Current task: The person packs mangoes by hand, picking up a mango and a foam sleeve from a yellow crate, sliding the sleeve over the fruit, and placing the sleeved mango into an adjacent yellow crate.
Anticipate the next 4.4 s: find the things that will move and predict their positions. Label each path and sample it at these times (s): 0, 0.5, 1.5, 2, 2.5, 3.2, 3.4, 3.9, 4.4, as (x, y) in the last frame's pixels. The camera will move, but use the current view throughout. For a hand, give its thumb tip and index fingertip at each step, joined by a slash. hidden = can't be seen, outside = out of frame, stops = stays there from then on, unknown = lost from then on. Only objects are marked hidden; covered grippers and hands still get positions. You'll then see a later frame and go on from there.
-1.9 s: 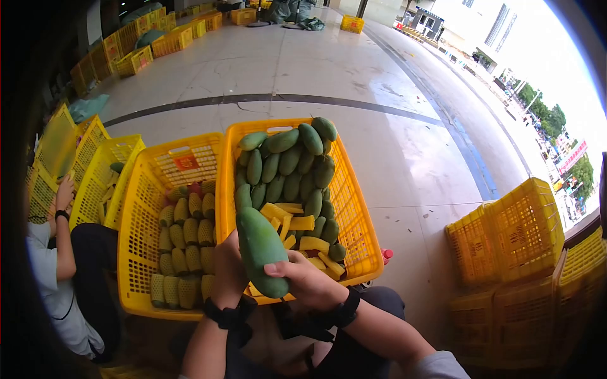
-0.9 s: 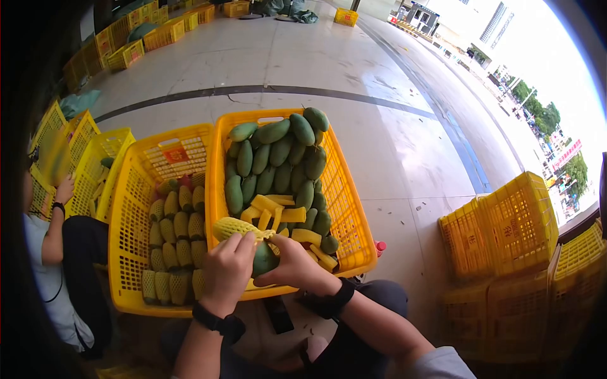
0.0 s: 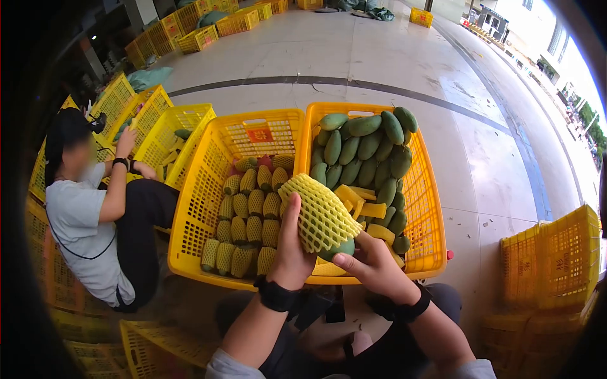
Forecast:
green mango: (320, 218) (327, 219) (266, 251) (254, 258) (246, 254) (287, 218) (289, 220) stops
yellow foam sleeve: (319, 214) (329, 219) (266, 249) (254, 257) (246, 254) (287, 217) (288, 220) stops
left hand: (284, 197)/(319, 195) (333, 221)/(338, 213) (249, 235)/(272, 230) (261, 248)/(249, 250) (254, 253)/(233, 237) (292, 213)/(271, 205) (292, 214)/(273, 206) (294, 217)/(281, 212) (298, 223)/(280, 212)
right hand: (332, 259)/(334, 238) (336, 251)/(358, 242) (389, 226)/(361, 206) (421, 222)/(395, 218) (422, 219)/(397, 224) (415, 222)/(396, 223) (418, 221)/(398, 222) (421, 221)/(400, 221) (416, 211)/(394, 212)

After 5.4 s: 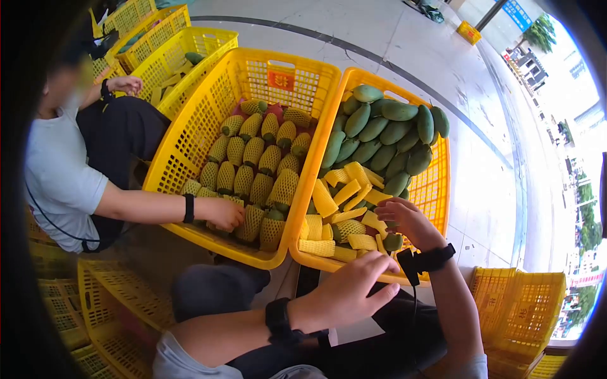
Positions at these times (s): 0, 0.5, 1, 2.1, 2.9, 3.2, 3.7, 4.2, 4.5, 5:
large green mango: hidden hidden hidden (460, 152) (427, 222) (424, 220) (417, 226) (378, 234) (377, 219) (385, 226)
yellow foam sleeve: hidden hidden (374, 260) (363, 228) (387, 203) (384, 209) (375, 213) (378, 208) (377, 210) (387, 230)
left hand: (395, 288)/(394, 270) (377, 277)/(373, 254) (369, 258)/(368, 231) (363, 234)/(361, 228) (398, 231)/(399, 223) (373, 196)/(374, 201) (395, 215)/(373, 212) (372, 190)/(366, 174) (387, 242)/(402, 224) (374, 269)/(412, 237)
right hand: (394, 200)/(381, 205) (379, 224)/(384, 224) (386, 180)/(379, 178) (460, 155)/(449, 148) (439, 257)/(414, 221) (431, 248)/(413, 223) (427, 261)/(394, 231) (375, 270)/(384, 236) (375, 265)/(377, 252) (391, 265)/(387, 243)

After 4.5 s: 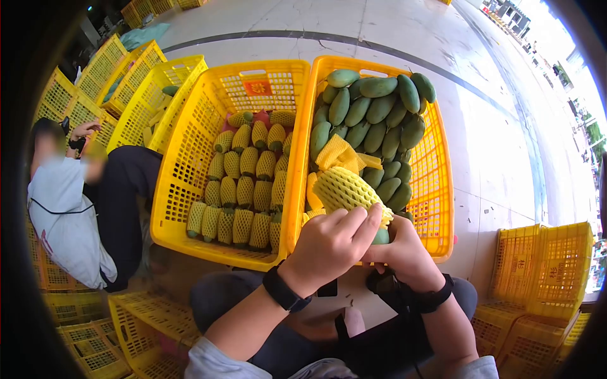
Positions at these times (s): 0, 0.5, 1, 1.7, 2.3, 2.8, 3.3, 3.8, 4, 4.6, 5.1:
large green mango: (354, 205) (358, 211) (269, 175) (100, 227) (203, 353) hidden hidden hidden hidden hidden hidden
yellow foam sleeve: (349, 196) (362, 214) (271, 181) (106, 236) (201, 352) hidden hidden hidden hidden hidden hidden
green mango: hidden hidden hidden hidden hidden hidden hidden hidden hidden (356, 173) (421, 237)
yellow foam sleeve: hidden hidden hidden hidden hidden hidden hidden (367, 195) (369, 196) (364, 176) (396, 186)
left hand: (365, 227)/(376, 206) (355, 258)/(386, 218) (259, 172)/(275, 157) (95, 260)/(117, 202) (196, 348)/(201, 350) (74, 256)/(73, 234) (355, 184)/(356, 161) (365, 200)/(359, 185) (365, 201)/(360, 183) (363, 177)/(352, 162) (401, 190)/(387, 154)
right hand: (358, 253)/(363, 238) (373, 251)/(369, 227) (438, 199)/(416, 193) (431, 194)/(415, 196) (410, 189)/(397, 190) (439, 180)/(429, 179) (515, 189)/(507, 184) (516, 209)/(507, 202) (513, 206)/(504, 201) (500, 190)/(494, 187) (443, 230)/(401, 238)

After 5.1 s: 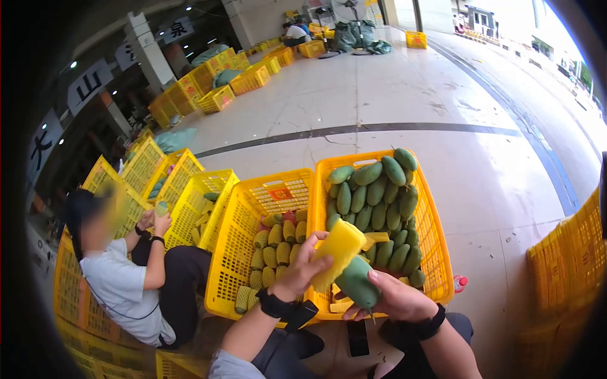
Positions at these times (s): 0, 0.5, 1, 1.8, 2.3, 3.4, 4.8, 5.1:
green mango: (357, 280) (345, 247) (339, 250) (313, 269) (319, 278) (334, 276) (308, 280) (270, 245)
yellow foam sleeve: (336, 254) (318, 263) (309, 270) (287, 259) (291, 267) (302, 275) (307, 282) (270, 245)
left hand: (332, 256)/(334, 237) (315, 266)/(312, 253) (320, 312)/(311, 266) (297, 275)/(296, 268) (283, 255)/(288, 254) (289, 261)/(296, 261) (283, 271)/(311, 264) (259, 233)/(270, 231)
right hand: (367, 274)/(348, 283) (335, 280)/(338, 256) (328, 273)/(330, 253) (302, 299)/(301, 280) (310, 307)/(306, 286) (324, 310)/(319, 289) (319, 294)/(326, 277) (351, 270)/(350, 264)

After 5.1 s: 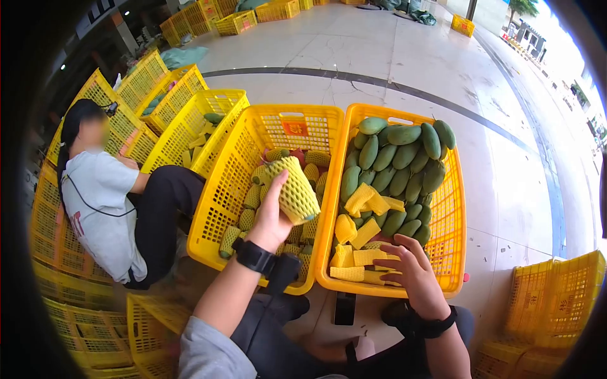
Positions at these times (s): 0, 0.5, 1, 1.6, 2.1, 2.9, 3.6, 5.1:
green mango: (293, 191) (288, 222) (295, 224) stops
yellow foam sleeve: (293, 191) (288, 222) (295, 224) stops
yellow foam sleeve: hidden hidden hidden hidden hidden (339, 215) (348, 224) (369, 259)
left hand: (285, 175)/(297, 174) (300, 215)/(277, 206) (300, 206)/(291, 202) (359, 230)/(365, 229) (332, 217)/(338, 215) (343, 219)/(337, 221) (353, 231)/(350, 229) (372, 276)/(378, 251)
right hand: (401, 250)/(393, 240) (430, 239)/(418, 236) (441, 241)/(431, 233) (417, 217)/(411, 219) (381, 252)/(380, 255) (396, 216)/(403, 218) (405, 225)/(407, 247) (400, 284)/(387, 262)

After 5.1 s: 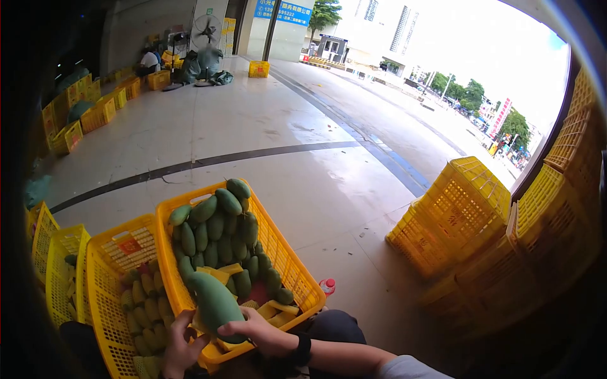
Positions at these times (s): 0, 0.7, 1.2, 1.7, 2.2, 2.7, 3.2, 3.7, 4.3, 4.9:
green mango: (216, 305) (208, 315) (216, 299) (212, 319) (209, 310) (206, 311) (205, 337) (217, 347) (138, 336) (145, 337)
yellow foam sleeve: (197, 324) (193, 318) (191, 314) (182, 305) (202, 306) (207, 311) (208, 341) (217, 347) (139, 338) (145, 337)
left hand: (208, 334)/(201, 315) (171, 322)/(173, 312) (177, 297)/(185, 294) (180, 297)/(181, 298) (216, 327)/(215, 311) (212, 332)/(218, 312) (194, 336)/(204, 320) (197, 332)/(204, 324) (143, 330)/(124, 326) (145, 320)/(135, 323)
right hand: (222, 329)/(214, 319) (221, 349)/(208, 312) (226, 329)/(214, 310) (228, 347)/(221, 321) (219, 339)/(218, 321) (221, 331)/(218, 319) (209, 330)/(206, 310) (218, 325)/(218, 321) (229, 295)/(228, 298) (233, 288)/(231, 292)

